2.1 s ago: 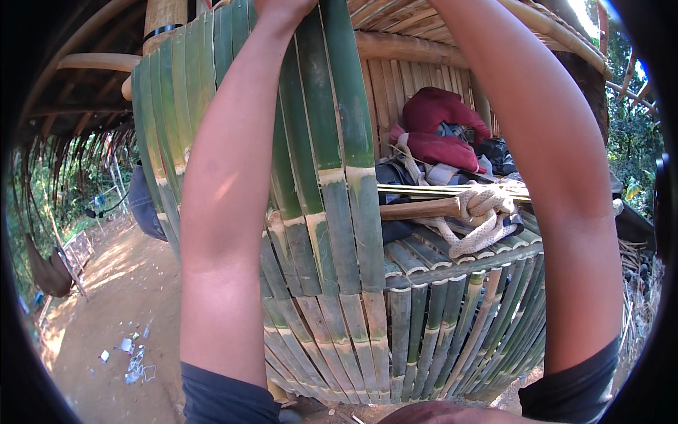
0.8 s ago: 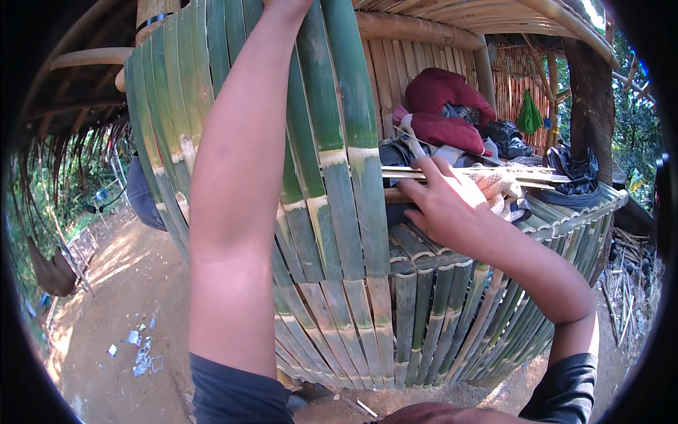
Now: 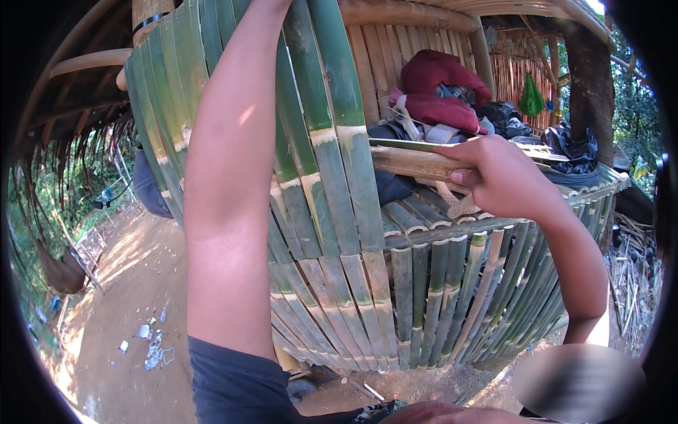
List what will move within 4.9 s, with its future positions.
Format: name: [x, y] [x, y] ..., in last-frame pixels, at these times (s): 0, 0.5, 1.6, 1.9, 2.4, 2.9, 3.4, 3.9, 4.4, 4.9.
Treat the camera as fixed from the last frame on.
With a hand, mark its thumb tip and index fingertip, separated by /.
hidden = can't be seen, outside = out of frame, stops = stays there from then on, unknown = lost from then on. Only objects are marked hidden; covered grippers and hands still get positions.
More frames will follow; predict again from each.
wooden-handled hatchet: [400, 162] [427, 104] outside outside outside outside outside outside stops
right hand: [457, 174]/[442, 147] [446, 126]/[444, 144] outside outside outside outside outside outside outside outside

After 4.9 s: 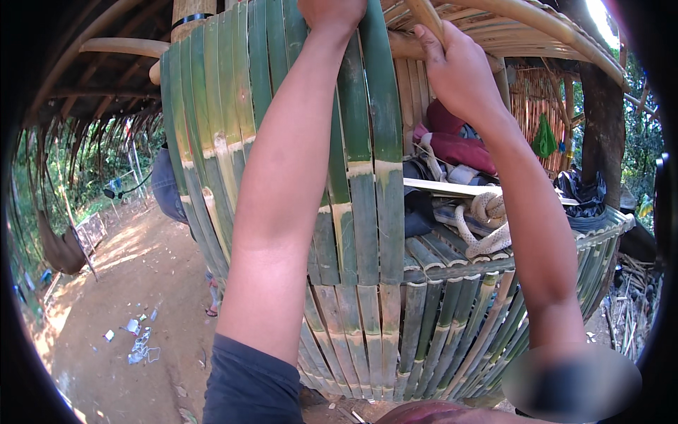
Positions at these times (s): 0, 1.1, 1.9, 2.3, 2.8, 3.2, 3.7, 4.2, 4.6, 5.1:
wooden-handled hatchet: [420, 7] [419, 12] [426, 8] [430, 4] [426, 8] [418, 12] [450, 2] outside [436, 4] [426, 5]
right hand: [419, 29]/[428, 34] [419, 35]/[428, 47] [417, 22]/[428, 29] [419, 20]/[428, 28] [420, 30]/[432, 38] [426, 35]/[440, 42] [437, 20]/[444, 20] [432, 22]/[441, 26] [428, 29]/[435, 29] [429, 28]/[440, 29]

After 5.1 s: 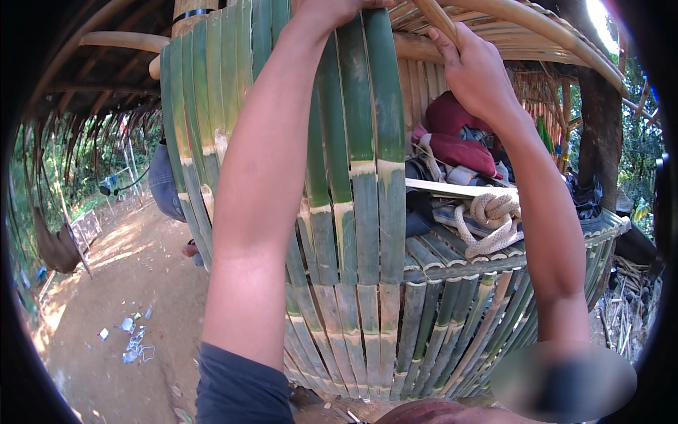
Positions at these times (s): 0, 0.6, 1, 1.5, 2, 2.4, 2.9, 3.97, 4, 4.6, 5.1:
wooden-handled hatchet: [430, 8] [426, 12] [431, 8] [425, 14] [427, 15] [453, 21] [492, 211] [431, 291] [428, 292] [431, 295] [423, 297]
left hand: outside [387, 1]/outside [388, 1]/outside [387, 1]/outside [385, 1]/outside outside [367, 37]/[320, 9] [394, 279]/[369, 253] [394, 279]/[369, 253] unknown
right hand: [432, 31]/[443, 32] [433, 34]/[445, 39] [434, 27]/[442, 29] [433, 33]/[446, 36] [433, 34]/[445, 39] [442, 38]/[453, 44] [482, 268]/[472, 277] [431, 331]/[415, 332] [430, 331]/[414, 332] [427, 336]/[407, 340] [426, 338]/[406, 342]

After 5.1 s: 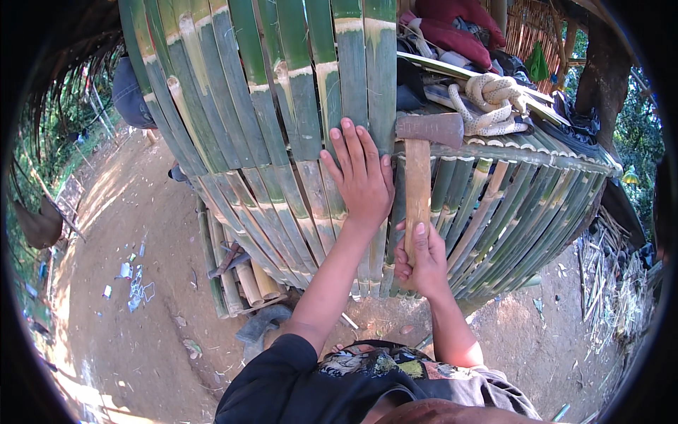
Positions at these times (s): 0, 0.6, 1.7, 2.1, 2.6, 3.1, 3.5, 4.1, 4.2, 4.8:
wooden-handled hatchet: [417, 177] [417, 180] [435, 226] [422, 212] [394, 216] [372, 207] [369, 212] [382, 215] [383, 216] [390, 218]
right hand: [421, 223]/[400, 228] [419, 225]/[398, 231] [429, 267]/[413, 268] [418, 258]/[402, 260] [397, 261]/[384, 262] [376, 252]/[366, 253] [373, 255]/[364, 257] [385, 258]/[375, 260] [385, 258]/[375, 260] [391, 260]/[381, 261]

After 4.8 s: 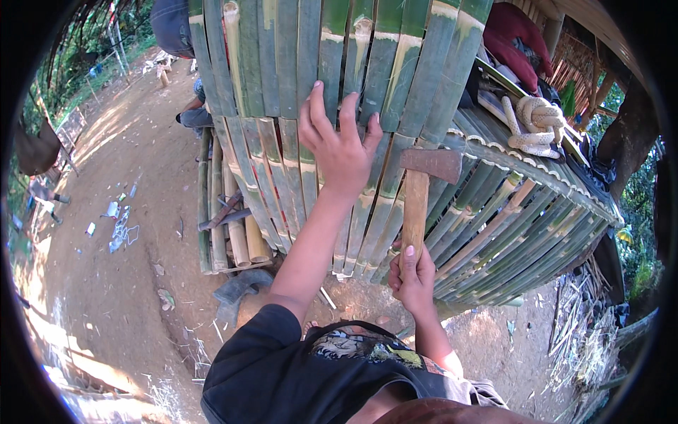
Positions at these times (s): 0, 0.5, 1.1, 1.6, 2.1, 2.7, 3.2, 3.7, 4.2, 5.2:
wooden-handled hatchet: [415, 205] [411, 199] [406, 204] [419, 213] [420, 217] [428, 221] [418, 218] [432, 230] [446, 262] [413, 256]
left hand: [371, 115]/[355, 94] [371, 121]/[356, 96] [371, 121]/[357, 95] [368, 121]/[355, 95] [368, 120]/[356, 94] [399, 146]/[370, 107] [405, 148]/[369, 105] [395, 160]/[370, 116] [355, 148]/[322, 111] [366, 161]/[341, 116]
right hand: [408, 245]/[396, 245] [405, 242]/[391, 242] [402, 247]/[388, 245] [412, 256]/[400, 254] [413, 259]/[401, 256] [419, 261]/[406, 260] [414, 258]/[401, 258] [424, 269]/[411, 267] [432, 288]/[422, 287] [397, 286]/[387, 282]

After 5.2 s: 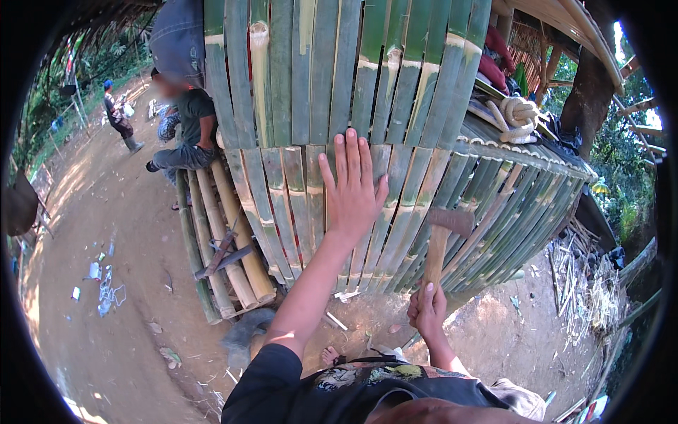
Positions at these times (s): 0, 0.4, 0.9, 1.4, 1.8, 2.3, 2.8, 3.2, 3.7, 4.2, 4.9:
wooden-handled hatchet: [435, 253] [420, 216] [429, 180] [457, 135] [473, 158] [465, 176] [469, 166] [473, 190] [450, 305] [480, 294] [482, 268]
left hand: [384, 177]/[360, 138] [387, 172]/[392, 129] [391, 174]/[381, 129] [381, 176]/[387, 136] [386, 177]/[396, 141] [389, 175]/[405, 143] [387, 175]/[402, 144] [383, 183]/[393, 143] [422, 77]/[380, 24] outside outside
right hand: [429, 283]/[417, 283] [417, 255]/[400, 253] [413, 217]/[407, 213] [406, 129]/[428, 137] [424, 143]/[439, 155] [426, 151]/[430, 165] [421, 150]/[424, 165] [424, 177]/[427, 188] [419, 313]/[423, 319] [451, 307]/[456, 311] [457, 282]/[460, 284]

